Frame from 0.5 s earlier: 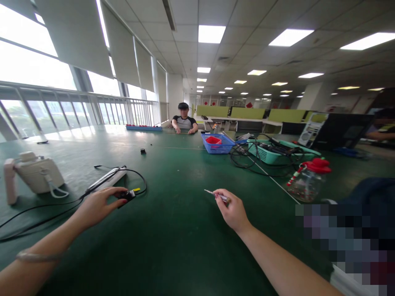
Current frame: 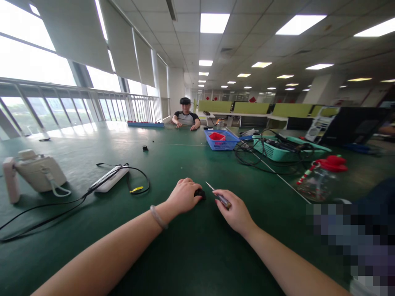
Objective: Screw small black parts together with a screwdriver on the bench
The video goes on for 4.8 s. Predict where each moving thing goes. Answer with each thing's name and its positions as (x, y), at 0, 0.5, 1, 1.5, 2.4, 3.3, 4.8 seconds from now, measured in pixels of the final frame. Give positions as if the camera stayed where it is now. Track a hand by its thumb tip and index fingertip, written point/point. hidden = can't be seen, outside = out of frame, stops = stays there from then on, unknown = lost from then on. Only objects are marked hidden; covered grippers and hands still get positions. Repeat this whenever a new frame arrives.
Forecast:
small silver screwdriver: (220, 197) (215, 212) (215, 212) (212, 212) (208, 220) (213, 209) (221, 196)
right hand: (218, 200)/(212, 193) (213, 214)/(207, 209) (213, 212)/(208, 210) (210, 216)/(205, 214) (204, 218)/(206, 222) (209, 209)/(207, 211) (219, 184)/(216, 197)

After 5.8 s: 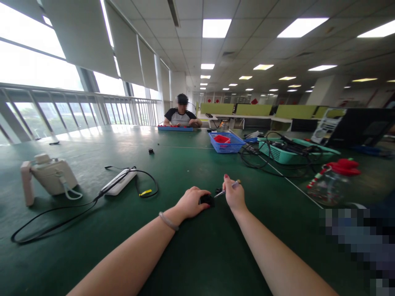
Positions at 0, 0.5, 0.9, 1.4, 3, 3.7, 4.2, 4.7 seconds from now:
small silver screwdriver: (227, 189) (222, 189) (198, 208) (223, 194) (235, 188) stops
small black plastic housing: (207, 200) (206, 199) (206, 199) (205, 199) (206, 199) (212, 203) (161, 213) (127, 218)
left hand: (209, 206)/(211, 193) (210, 207)/(210, 192) (205, 204)/(208, 202) (209, 207)/(210, 195) (201, 194)/(203, 192) (216, 207)/(218, 201) (167, 215)/(172, 210) (134, 194)/(137, 188)
right hand: (226, 175)/(225, 191) (216, 179)/(219, 195) (193, 203)/(200, 207) (218, 183)/(221, 198) (238, 175)/(233, 187) (240, 175)/(235, 187) (239, 175)/(233, 187) (237, 175)/(232, 187)

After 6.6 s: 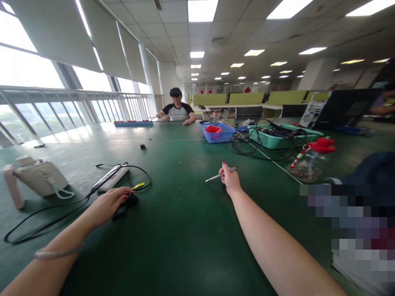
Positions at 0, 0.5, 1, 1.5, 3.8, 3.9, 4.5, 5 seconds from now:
small black plastic housing: (120, 211) (120, 211) (120, 211) (120, 211) (135, 199) (135, 199) (133, 200) (167, 196)
left hand: (128, 196)/(133, 192) (129, 195)/(134, 192) (129, 194)/(134, 190) (128, 195)/(134, 192) (141, 198)/(144, 185) (140, 198)/(144, 185) (141, 200)/(142, 194) (145, 202)/(153, 198)

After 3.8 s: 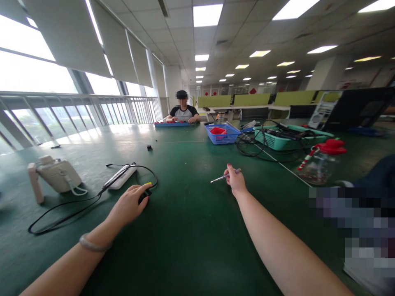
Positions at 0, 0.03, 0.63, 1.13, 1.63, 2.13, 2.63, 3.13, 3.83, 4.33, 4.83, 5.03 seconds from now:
small silver screwdriver: (225, 176) (225, 176) (227, 175) (225, 177) (232, 181) (219, 185) (220, 184) (222, 182) (214, 202) (211, 211) (212, 207) (212, 205)
small black plastic housing: (143, 197) (143, 196) (142, 198) (173, 195) (207, 191) (202, 189) stops
left hand: (148, 196)/(152, 184) (148, 196)/(152, 184) (149, 197)/(150, 192) (152, 200)/(160, 196) (209, 194)/(215, 184) (206, 197)/(208, 182) (204, 195)/(207, 186) stops
right hand: (228, 164)/(225, 175) (228, 164)/(225, 175) (228, 164)/(226, 174) (228, 161)/(227, 175) (233, 164)/(233, 177) (220, 169)/(220, 183) (221, 169)/(220, 184) (220, 172)/(220, 186) (203, 200)/(209, 203) (197, 212)/(207, 209) (200, 204)/(208, 206) (200, 204)/(208, 206)

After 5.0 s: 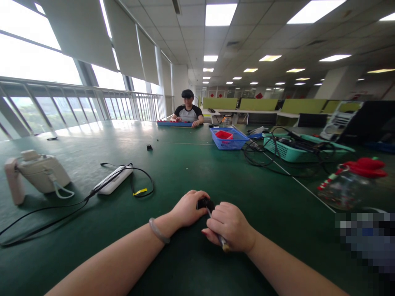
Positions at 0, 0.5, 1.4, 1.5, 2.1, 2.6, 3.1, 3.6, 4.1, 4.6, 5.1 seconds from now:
small silver screwdriver: (218, 232) (224, 219) (236, 196) (236, 195) (229, 197) (231, 202) (231, 205) (237, 196) (233, 192) (240, 192) (238, 191)
small black plastic housing: (205, 204) (205, 203) (205, 204) (205, 204) (205, 203) (205, 205) (206, 206) (205, 203) (203, 201) (208, 208) (211, 213)
small black insert piece: hidden hidden (212, 196) (213, 195) (213, 195) (213, 195) (213, 195) (212, 194) (212, 197) (216, 206) hidden
left hand: (206, 210)/(210, 199) (207, 210)/(210, 196) (209, 210)/(211, 193) (209, 210)/(211, 194) (209, 212)/(211, 199) (207, 212)/(212, 197) (209, 214)/(213, 198) (204, 199)/(210, 190) (209, 202)/(208, 193) (210, 215)/(219, 199) (220, 220)/(221, 212)
right hand: (203, 229)/(213, 230) (212, 211)/(217, 219) (233, 183)/(233, 198) (232, 185)/(232, 196) (223, 189)/(225, 200) (223, 194)/(226, 206) (222, 198)/(224, 210) (234, 186)/(233, 199) (230, 184)/(229, 193) (239, 183)/(241, 191) (239, 182)/(241, 191)

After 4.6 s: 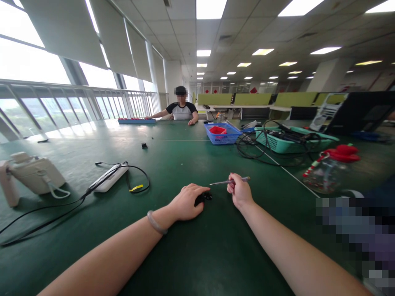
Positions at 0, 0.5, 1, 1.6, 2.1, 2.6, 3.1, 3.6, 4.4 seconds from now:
small black plastic housing: (201, 198) (204, 203) (155, 210) (110, 207) (115, 205) (112, 204) (122, 206) (122, 204) (126, 204)
small black insert piece: (208, 197) hidden hidden (124, 204) (126, 204) (124, 204) hidden hidden hidden
left hand: (203, 205)/(211, 189) (212, 209)/(214, 202) (164, 213)/(166, 208) (116, 195)/(119, 188) (125, 202)/(128, 197) (114, 206)/(119, 194) (121, 209)/(126, 192) (123, 210)/(130, 193) (129, 208)/(134, 197)

